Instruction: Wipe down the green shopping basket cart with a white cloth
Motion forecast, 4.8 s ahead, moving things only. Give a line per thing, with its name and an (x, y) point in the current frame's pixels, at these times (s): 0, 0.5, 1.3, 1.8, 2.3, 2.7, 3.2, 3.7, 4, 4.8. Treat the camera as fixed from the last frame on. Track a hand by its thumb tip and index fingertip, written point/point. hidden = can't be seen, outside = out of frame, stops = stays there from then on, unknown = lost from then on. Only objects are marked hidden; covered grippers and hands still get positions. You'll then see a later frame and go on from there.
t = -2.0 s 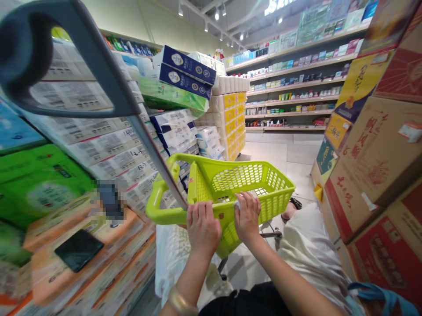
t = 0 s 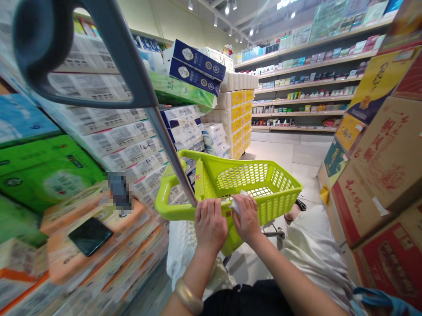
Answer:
white cloth: (237, 204) (235, 207) (247, 202) (255, 201) (242, 206) (241, 205) (253, 202) (245, 202) (232, 204) (240, 202)
right hand: (235, 210)/(231, 197) (235, 211)/(230, 197) (245, 205)/(242, 196) (253, 204)/(249, 194) (242, 210)/(237, 199) (242, 208)/(237, 198) (251, 204)/(246, 196) (243, 205)/(237, 197) (232, 208)/(225, 198) (242, 204)/(234, 197)

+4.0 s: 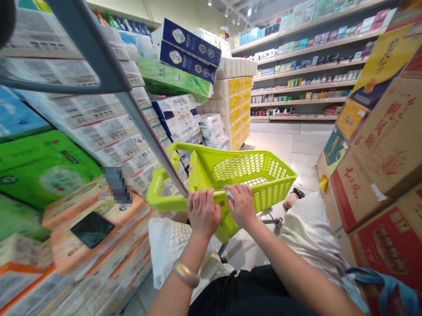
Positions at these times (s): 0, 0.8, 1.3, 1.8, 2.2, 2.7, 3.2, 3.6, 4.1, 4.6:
white cloth: (230, 195) (238, 192) (264, 186) (239, 191) (247, 197) (242, 202) (250, 195) (240, 197) (244, 197) (239, 197)
left hand: (212, 202)/(213, 190) (213, 200)/(215, 189) (207, 197)/(210, 186) (208, 197)/(210, 186) (214, 199)/(215, 187) (219, 203)/(220, 187) (218, 204)/(220, 187) (219, 205)/(220, 187) (223, 206)/(224, 187) (223, 205)/(224, 187)
right hand: (231, 198)/(223, 189) (240, 195)/(232, 187) (264, 187)/(258, 182) (241, 200)/(237, 190) (245, 201)/(242, 195) (240, 204)/(235, 199) (249, 198)/(246, 192) (241, 200)/(234, 195) stops

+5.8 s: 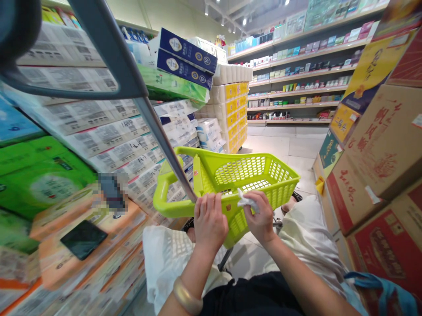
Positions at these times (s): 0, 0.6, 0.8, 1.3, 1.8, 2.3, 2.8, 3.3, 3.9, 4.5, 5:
green shopping basket cart: (231, 185) (231, 185) (231, 185) (232, 184) (229, 185) (229, 185) (228, 184) (228, 185) (223, 186) (219, 184) (219, 187)
white cloth: (246, 201) (249, 196) (247, 199) (236, 196) (231, 199) (237, 195) (223, 201) (227, 196) (249, 194) (242, 194) (233, 198)
left hand: (219, 213)/(220, 194) (218, 213)/(220, 194) (218, 213)/(220, 195) (217, 213)/(219, 195) (216, 214)/(217, 196) (215, 214)/(217, 195) (214, 211)/(216, 197) (212, 212)/(214, 197) (200, 207)/(203, 193) (220, 206)/(224, 188) (228, 208)/(229, 194)
right hand: (247, 202)/(243, 197) (249, 198)/(244, 188) (249, 198)/(244, 192) (233, 200)/(230, 192) (231, 202)/(228, 188) (235, 193)/(234, 190) (222, 205)/(218, 197) (228, 197)/(223, 193) (247, 192)/(245, 192) (242, 194)/(240, 194) (236, 196)/(233, 194)

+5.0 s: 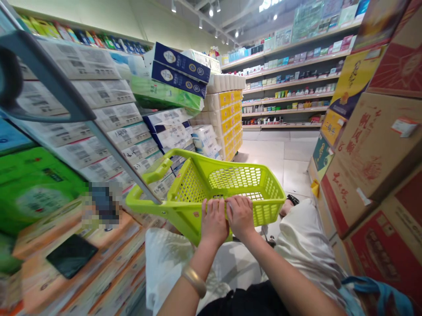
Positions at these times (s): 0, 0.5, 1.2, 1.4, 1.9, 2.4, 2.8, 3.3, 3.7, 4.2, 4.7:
white cloth: (229, 205) (256, 199) (244, 201) (234, 203) (235, 202) (251, 199) (244, 203) (233, 203) (241, 203) (249, 201) (247, 204)
right hand: (231, 202)/(229, 201) (254, 197)/(251, 197) (243, 200)/(241, 200) (233, 204)/(231, 204) (238, 202)/(236, 202) (248, 197)/(247, 198) (242, 202)/(241, 202) (233, 204)/(231, 205) (241, 202)/(239, 202) (247, 201)/(245, 200) (245, 202)/(242, 201)

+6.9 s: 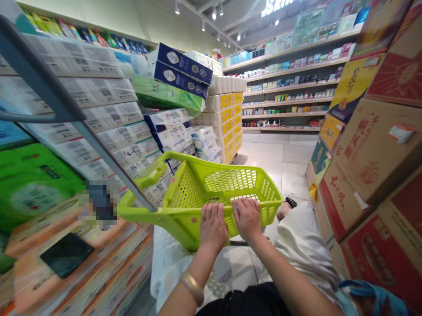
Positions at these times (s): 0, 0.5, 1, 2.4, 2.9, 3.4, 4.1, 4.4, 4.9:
green shopping basket cart: (209, 198) (211, 197) (213, 193) (234, 184) stops
white cloth: (235, 205) (267, 201) (262, 207) (237, 225) (257, 218) (261, 215) (253, 220) (232, 226) (233, 225)
left hand: (222, 222)/(224, 204) (223, 220)/(224, 202) (212, 213)/(215, 196) (227, 221)/(232, 204) (226, 228)/(227, 214) (224, 225)/(226, 215) (229, 227)/(228, 219) stops
right hand: (237, 204)/(234, 204) (266, 198)/(263, 198) (261, 205)/(258, 203) (238, 228)/(232, 222) (255, 217)/(250, 214) (257, 216)/(253, 210) (251, 220)/(246, 216) (231, 226)/(228, 224) (233, 224)/(230, 225)

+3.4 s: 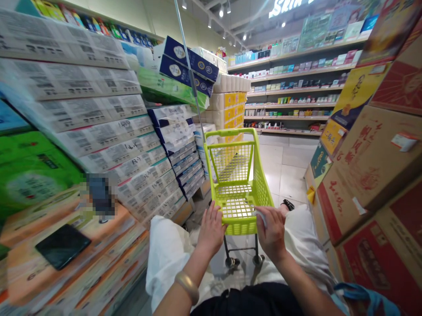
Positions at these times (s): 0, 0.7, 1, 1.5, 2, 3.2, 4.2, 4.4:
white cloth: (260, 216) (252, 221) (231, 226) (232, 224) (243, 223) (239, 225) (255, 219) (237, 225)
left hand: (222, 224)/(224, 214) (227, 227)/(227, 218) (224, 227)/(226, 217) (227, 227)/(229, 218) (232, 229)/(231, 219) stops
right hand: (257, 217)/(252, 210) (250, 220)/(245, 216) (230, 225)/(227, 223) (232, 224)/(229, 224) (244, 221)/(240, 220) (241, 221)/(237, 220) (252, 217)/(248, 216) (238, 223)/(234, 222)

